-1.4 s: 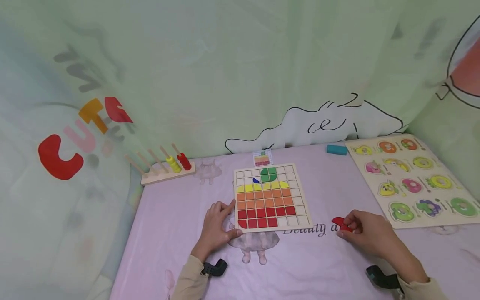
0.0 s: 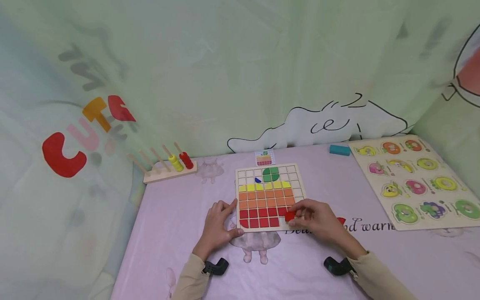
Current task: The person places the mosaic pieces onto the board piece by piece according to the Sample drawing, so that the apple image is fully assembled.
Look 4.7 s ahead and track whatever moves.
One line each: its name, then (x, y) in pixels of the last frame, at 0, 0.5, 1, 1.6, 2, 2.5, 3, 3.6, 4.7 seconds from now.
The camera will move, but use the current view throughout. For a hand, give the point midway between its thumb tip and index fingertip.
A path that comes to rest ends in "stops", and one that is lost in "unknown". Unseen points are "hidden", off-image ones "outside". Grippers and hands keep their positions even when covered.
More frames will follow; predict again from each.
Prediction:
red quarter-circle mosaic tile: (341, 221) (341, 221) (341, 221) (340, 221) (342, 221) (337, 208) (314, 208) (293, 214) (294, 219)
right hand: (300, 217) (295, 222) (297, 220) (342, 220) (346, 222) (338, 209) (322, 209) (303, 216) (305, 217)

